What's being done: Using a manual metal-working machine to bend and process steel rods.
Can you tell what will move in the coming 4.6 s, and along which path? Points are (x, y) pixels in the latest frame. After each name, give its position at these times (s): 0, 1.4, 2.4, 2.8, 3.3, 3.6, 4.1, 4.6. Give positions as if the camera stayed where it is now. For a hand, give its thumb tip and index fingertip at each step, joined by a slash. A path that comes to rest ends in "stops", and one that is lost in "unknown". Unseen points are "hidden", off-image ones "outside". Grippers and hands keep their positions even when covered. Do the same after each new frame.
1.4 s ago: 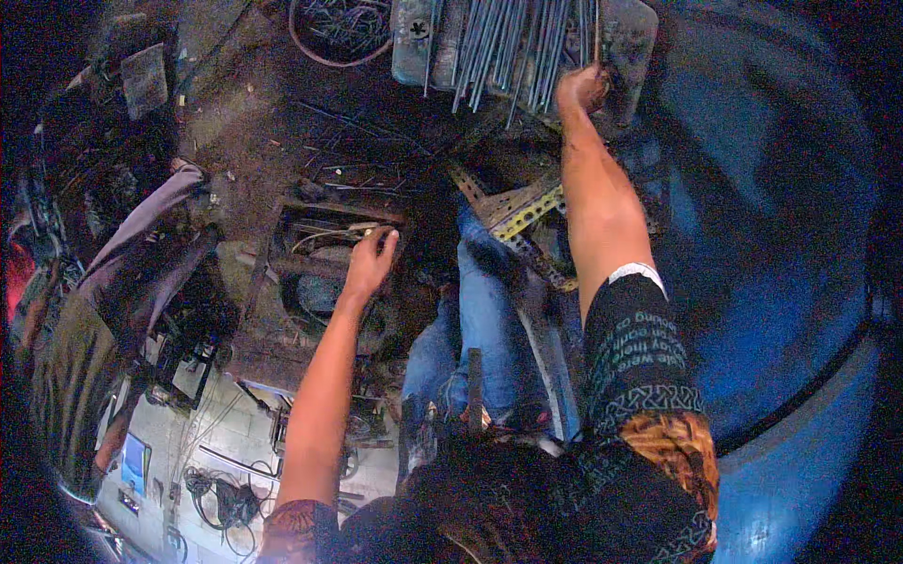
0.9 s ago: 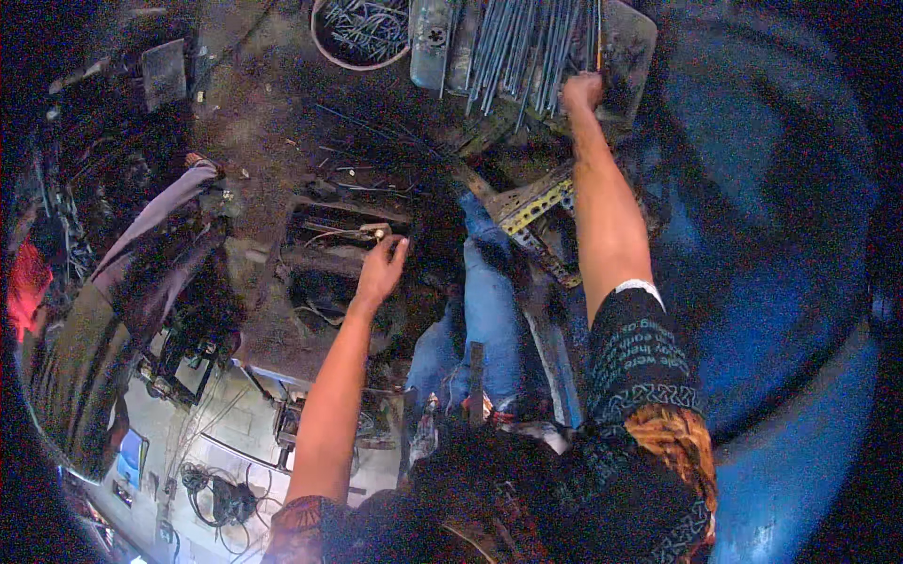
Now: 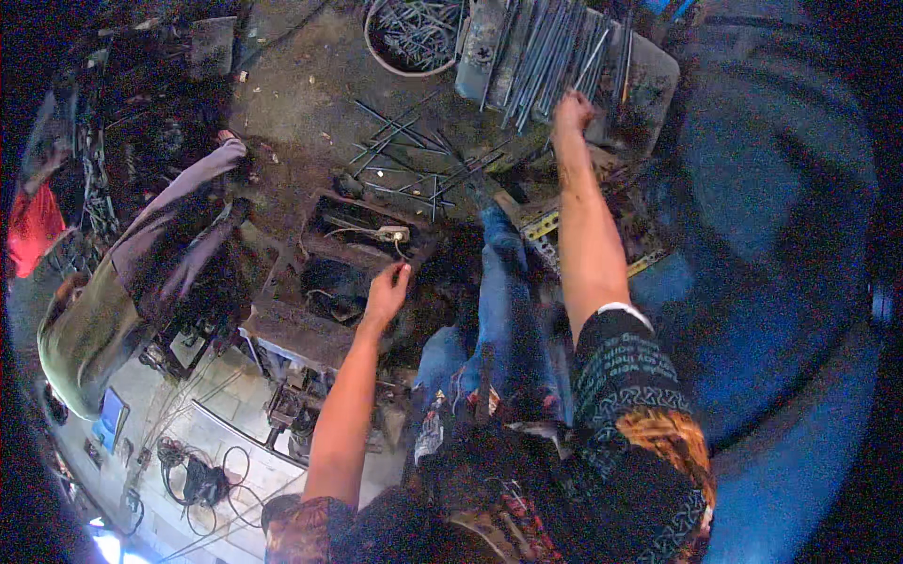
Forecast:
short steel rod workpiece: (590, 62) (311, 404) (287, 386) (286, 388) hidden hidden hidden hidden
long steel handle bar: hidden (259, 432) (251, 410) (262, 417) (261, 416) (256, 418) (257, 411) (258, 408)
sliding metal vise carriage: hidden (296, 435) (291, 432) (289, 433) (284, 427) (280, 428) (279, 418) (280, 426)
left hand: (413, 266)/(407, 263) (312, 448)/(300, 443) (294, 441)/(288, 436) (285, 436)/(277, 427) (278, 430)/(270, 421) (272, 430)/(263, 420) (274, 423)/(264, 413) (318, 452)/(310, 447)
right hand: (578, 85)/(572, 89) (339, 356)/(336, 333) (302, 352)/(294, 353) (303, 352)/(291, 356) (305, 353)/(287, 350) (291, 363)/(282, 346) (307, 333)/(283, 339) (302, 318)/(289, 323)

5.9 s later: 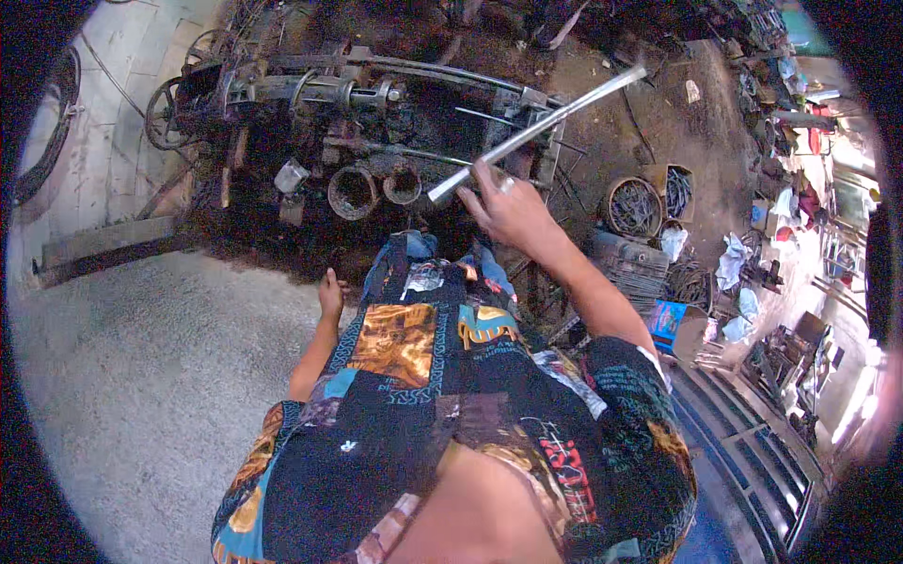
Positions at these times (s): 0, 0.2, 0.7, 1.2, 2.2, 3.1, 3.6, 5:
long steel handle bar: (536, 128) (559, 100) (565, 108) (564, 103) (552, 106) (536, 115) (549, 111) (513, 106)
left hand: (328, 267)/(338, 274) (311, 245)/(321, 252) (325, 262)/(332, 269) (315, 235)/(320, 239) (320, 237)/(328, 245) (326, 237)/(332, 245) (327, 260)/(335, 268) (422, 83)/(420, 70)
right hand: (470, 195)/(481, 167) (448, 86)/(460, 63) (590, 146)/(606, 119) (475, 88)/(487, 78) (472, 102)/(484, 84) (488, 126)/(506, 109) (576, 111)/(591, 111) (604, 156)/(613, 149)

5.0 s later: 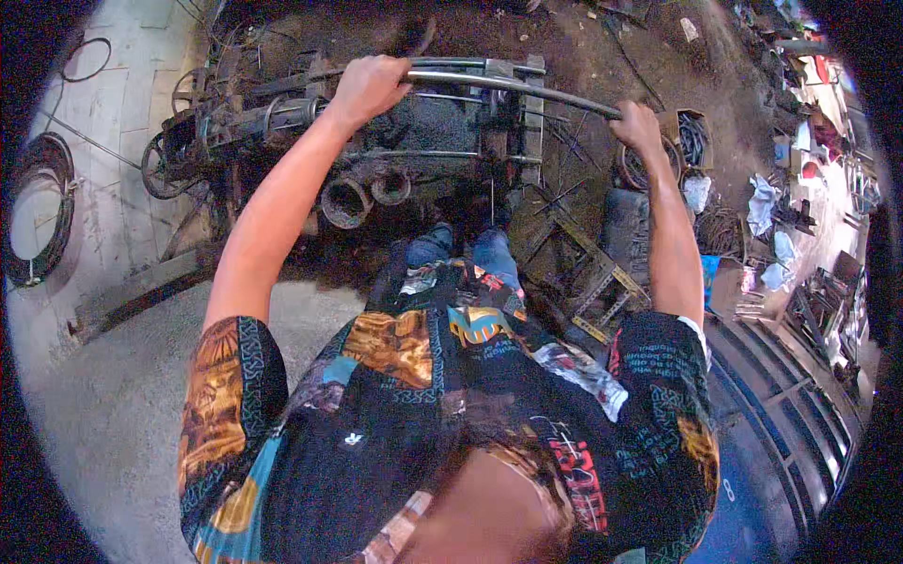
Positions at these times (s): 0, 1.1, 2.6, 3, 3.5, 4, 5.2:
long steel handle bar: (511, 86) (511, 89) (545, 99) (566, 106) stops
small pink-handled brush: hidden hidden hidden (532, 183) (536, 183) (539, 182) (432, 194)
left hand: (408, 84)/(403, 70) (438, 22)/(413, 23) (471, 29)/(472, 10) (383, 146)/(370, 117) (308, 256)/(290, 243) (335, 228)/(319, 211) (347, 246)/(331, 232)
right hand: (615, 123)/(623, 114) (578, 174)/(585, 173) (604, 189)/(628, 176) (536, 195)/(541, 191) (531, 170)/(537, 179) (537, 188)/(539, 192) (446, 211)/(443, 200)

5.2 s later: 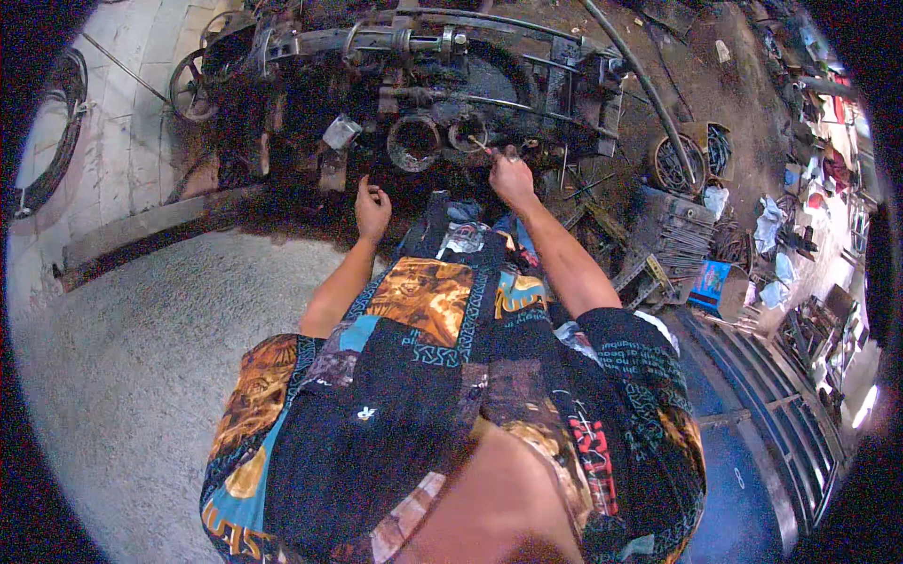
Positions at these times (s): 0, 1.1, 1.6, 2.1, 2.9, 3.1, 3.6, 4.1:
small pink-handled brush: (484, 147) (544, 98) (533, 100) (534, 102) (542, 97) (539, 104) (549, 104) (551, 105)
right hand: (496, 165)/(493, 155) (544, 112)/(540, 118) (533, 110)/(534, 121) (534, 117)/(534, 119) (542, 108)/(540, 118) (540, 117)/(538, 125) (546, 120)/(546, 127) (549, 118)/(546, 125)

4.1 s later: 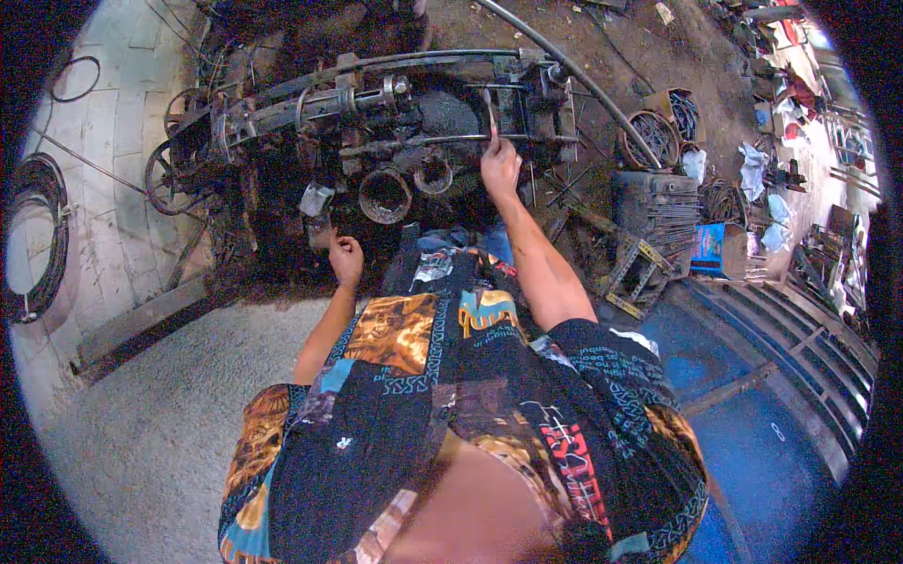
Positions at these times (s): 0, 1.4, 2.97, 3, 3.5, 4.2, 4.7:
small pink-handled brush: (492, 121) (494, 107) (480, 118) (480, 118) (458, 117) (459, 104) (525, 163)
right hand: (493, 135)/(494, 142) (496, 121)/(497, 131) (482, 119)/(468, 121) (481, 119)/(469, 121) (460, 114)/(450, 116) (462, 122)/(463, 126) (532, 182)/(533, 183)

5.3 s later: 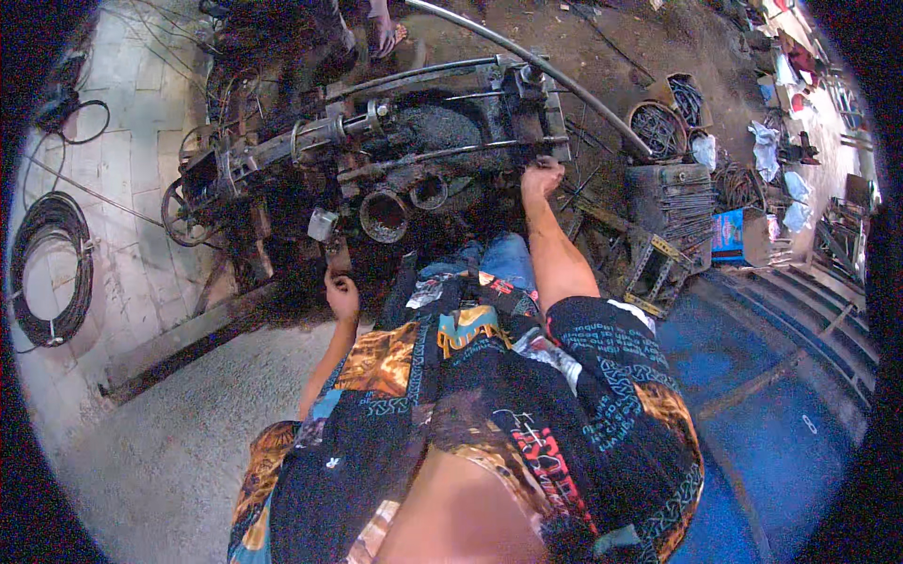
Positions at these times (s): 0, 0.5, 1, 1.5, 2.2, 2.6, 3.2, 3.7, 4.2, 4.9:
thin steel rod: hidden (523, 182) (492, 166) (494, 174) (491, 189) (415, 153) (229, 171) (223, 170) (236, 164) (210, 201)
spoked metal pulley wheel: (189, 211) (189, 211) (189, 211) (189, 211) (189, 211) (189, 211) (183, 210) (199, 183) (191, 192) (190, 186)
left hand: (346, 277)/(327, 267) (351, 269)/(336, 261) (348, 294)/(329, 287) (340, 305)/(325, 304) (307, 295)/(295, 297) (274, 283)/(262, 280) (177, 214)/(166, 219) (185, 183)/(189, 185) (179, 196)/(182, 195) (181, 194)/(183, 191)
right hand: (535, 161)/(540, 160) (531, 184)/(544, 179) (490, 190)/(503, 181) (511, 205)/(516, 201) (495, 226)/(498, 226) (405, 194)/(415, 187) (234, 182)/(239, 165) (224, 180)/(234, 171) (235, 172)/(245, 164) (204, 194)/(201, 177)

